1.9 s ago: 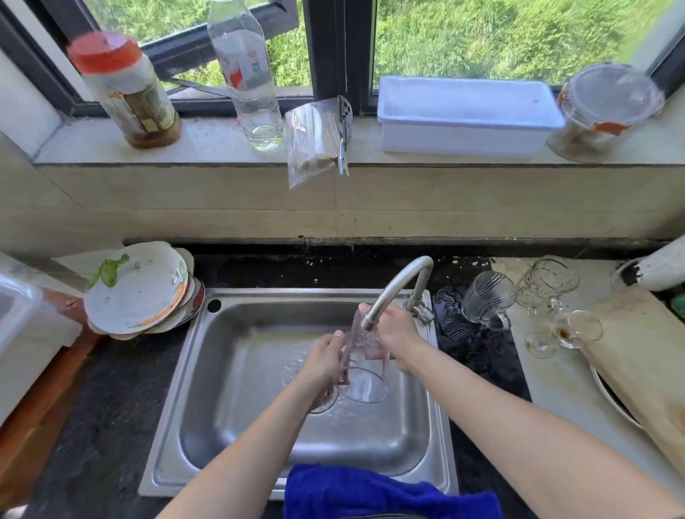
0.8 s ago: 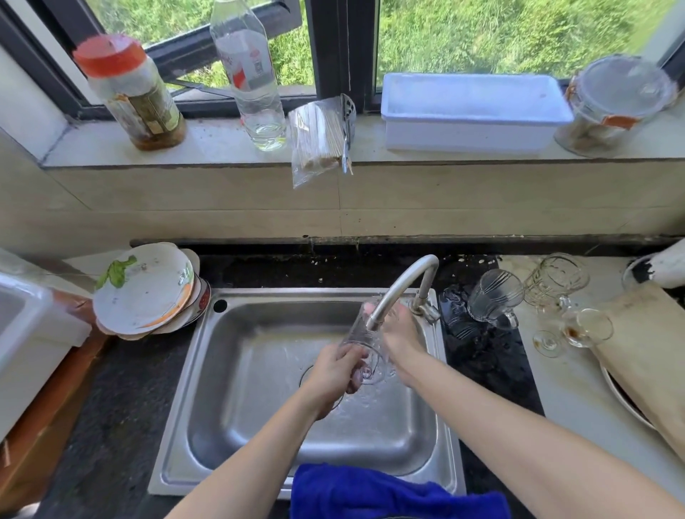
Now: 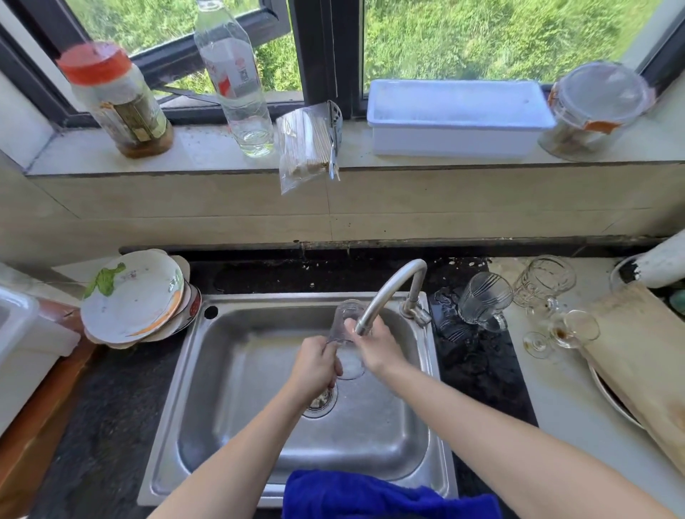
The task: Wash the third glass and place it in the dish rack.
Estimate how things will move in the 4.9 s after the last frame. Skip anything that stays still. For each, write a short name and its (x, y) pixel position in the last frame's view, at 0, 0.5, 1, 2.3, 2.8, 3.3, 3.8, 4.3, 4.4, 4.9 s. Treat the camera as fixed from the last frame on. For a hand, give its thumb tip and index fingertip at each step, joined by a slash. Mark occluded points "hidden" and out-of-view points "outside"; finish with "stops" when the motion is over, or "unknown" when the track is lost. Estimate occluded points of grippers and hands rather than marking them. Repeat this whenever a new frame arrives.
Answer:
tall clear glass mug: (348, 336) (344, 321) (337, 339) (354, 356) (409, 363) (598, 459) hidden hidden hidden hidden
left hand: (331, 343)/(340, 368) (327, 340)/(334, 358) (330, 360)/(334, 370) (329, 363)/(326, 361) (362, 329)/(370, 339) (508, 369)/(495, 382) outside unknown
right hand: (345, 320)/(345, 320) (356, 320)/(357, 316) (370, 317)/(358, 327) (377, 322)/(364, 339) (393, 349)/(405, 369) (564, 408)/(579, 452) unknown

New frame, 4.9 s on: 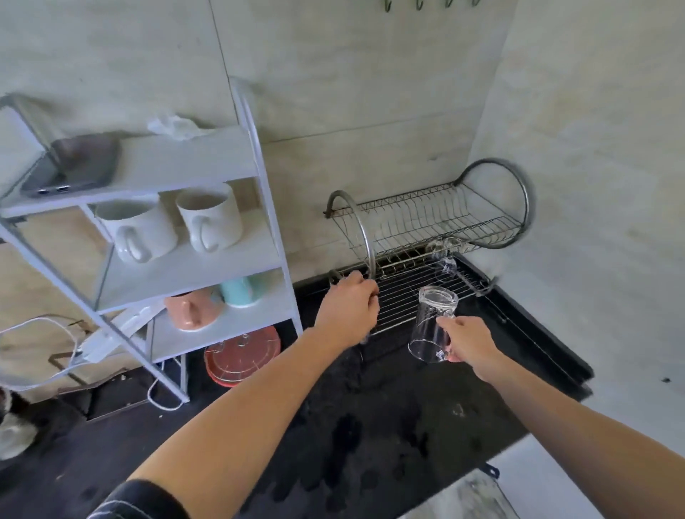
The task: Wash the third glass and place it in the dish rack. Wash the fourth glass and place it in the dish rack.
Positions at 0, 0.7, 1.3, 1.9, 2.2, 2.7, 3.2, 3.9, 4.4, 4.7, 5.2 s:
tall clear glass mug: (432, 324) (429, 236) (423, 237) (427, 252) hidden hidden hidden hidden hidden hidden hidden
left hand: (374, 293)/(374, 289) (410, 253)/(399, 258) (413, 254)/(401, 257) (294, 378)/(290, 373) outside outside unknown
right hand: (439, 319)/(446, 339) (419, 255)/(426, 263) (417, 259)/(422, 266) (363, 347)/(368, 360) (194, 456)/(199, 460) outside unknown

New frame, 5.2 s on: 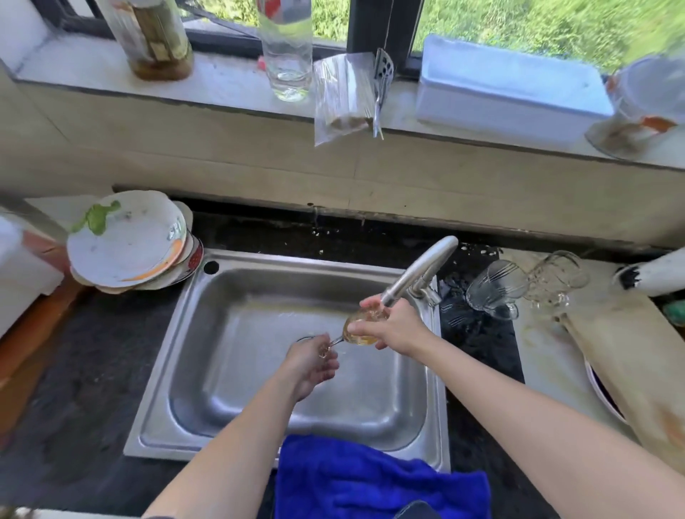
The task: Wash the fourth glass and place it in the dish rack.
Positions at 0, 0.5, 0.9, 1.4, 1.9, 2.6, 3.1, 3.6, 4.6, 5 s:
small stemmed wine glass: (358, 331) (359, 322) (363, 318) (365, 320) (356, 301) (367, 313) (358, 318) (353, 307) (355, 312) (344, 324)
left hand: (329, 338)/(333, 345) (330, 333)/(333, 338) (338, 334)/(343, 346) (343, 327)/(345, 336) (319, 281)/(313, 286) (344, 300)/(350, 299) (341, 306)/(349, 311) (337, 312)/(341, 313) (338, 325)/(345, 326) (334, 327)/(332, 328)
right hand: (348, 328)/(360, 306) (348, 337)/(355, 305) (357, 337)/(357, 298) (357, 315)/(373, 303) (363, 313)/(371, 313) (376, 332)/(367, 318) (370, 339)/(361, 318) (354, 326)/(360, 331) (354, 327)/(366, 330) (360, 345)/(355, 336)

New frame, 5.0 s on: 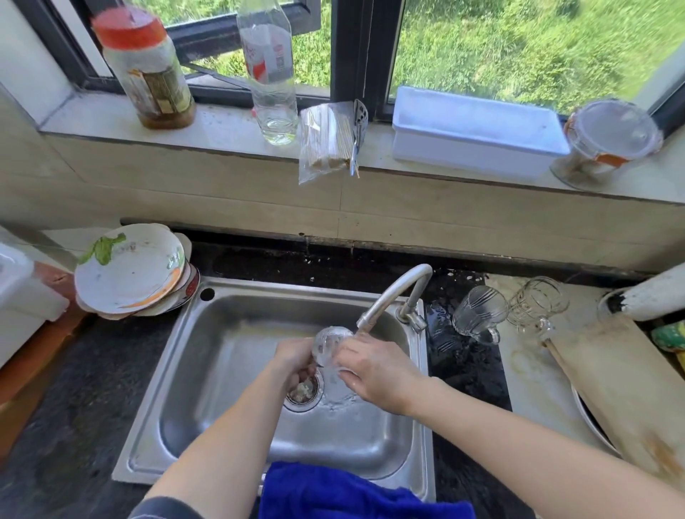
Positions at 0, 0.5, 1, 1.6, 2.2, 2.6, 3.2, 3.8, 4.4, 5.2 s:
small stemmed wine glass: (329, 348) (335, 337) (330, 352) (346, 347) (352, 348) (337, 347) (345, 329) (352, 342) (354, 346) (359, 344)
left hand: (319, 351)/(317, 352) (325, 344)/(329, 360) (320, 367)/(318, 367) (313, 345)/(318, 360) (313, 342)/(318, 355) (312, 338)/(309, 348) (322, 358)/(320, 363) (323, 360)/(317, 366) (309, 344)/(308, 353) (321, 335)/(322, 338)
right hand: (339, 368)/(335, 360) (332, 357)/(344, 356) (342, 371)/(336, 362) (354, 358)/(355, 358) (372, 320)/(370, 339) (341, 334)/(345, 350) (334, 325)/(348, 304) (391, 311)/(356, 318) (357, 319)/(347, 334) (358, 344)/(359, 328)

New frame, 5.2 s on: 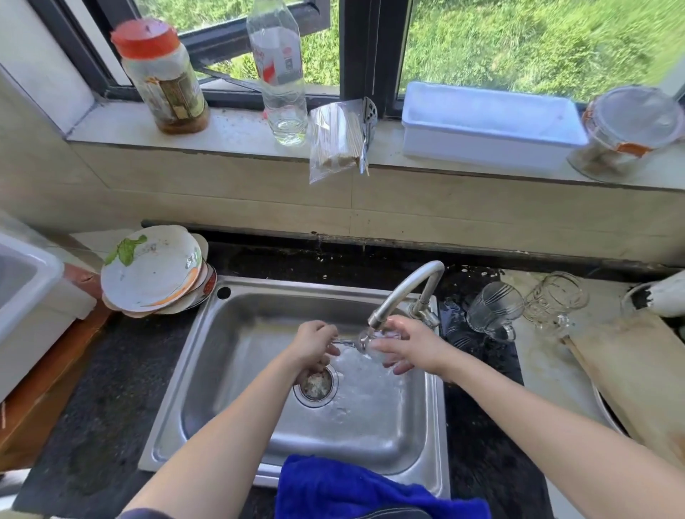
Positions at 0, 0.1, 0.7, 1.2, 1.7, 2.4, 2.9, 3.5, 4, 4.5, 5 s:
small stemmed wine glass: (370, 341) (375, 335) (400, 351) (409, 348) (401, 359) (364, 347) (401, 354) outside hidden hidden hidden
left hand: (333, 332)/(334, 336) (345, 322)/(338, 318) (374, 326)/(374, 327) (370, 315)/(379, 317) (388, 326)/(392, 321) (315, 317)/(321, 312) (371, 347)/(372, 355) (630, 431)/(617, 435) outside unknown
right hand: (369, 341)/(370, 326) (373, 341)/(379, 318) (399, 369)/(401, 332) (410, 362)/(420, 329) (409, 348)/(402, 367) (347, 328)/(349, 341) (391, 339)/(399, 366) outside unknown

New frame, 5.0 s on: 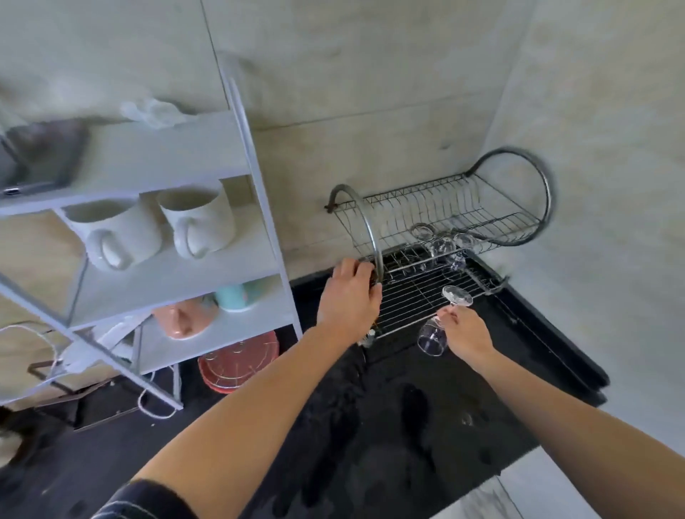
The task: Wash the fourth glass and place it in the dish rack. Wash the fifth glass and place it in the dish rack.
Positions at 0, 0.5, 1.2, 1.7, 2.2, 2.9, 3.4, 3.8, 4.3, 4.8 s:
small stemmed wine glass: (438, 329) (451, 263) (447, 270) hidden hidden hidden hidden hidden hidden hidden
left hand: (377, 280)/(370, 264) (376, 250)/(370, 217) (382, 255)/(375, 233) (186, 489)/(183, 489) outside unknown
right hand: (442, 310)/(436, 318) (447, 260)/(455, 275) (448, 277)/(454, 270) (304, 390)/(301, 381) outside unknown

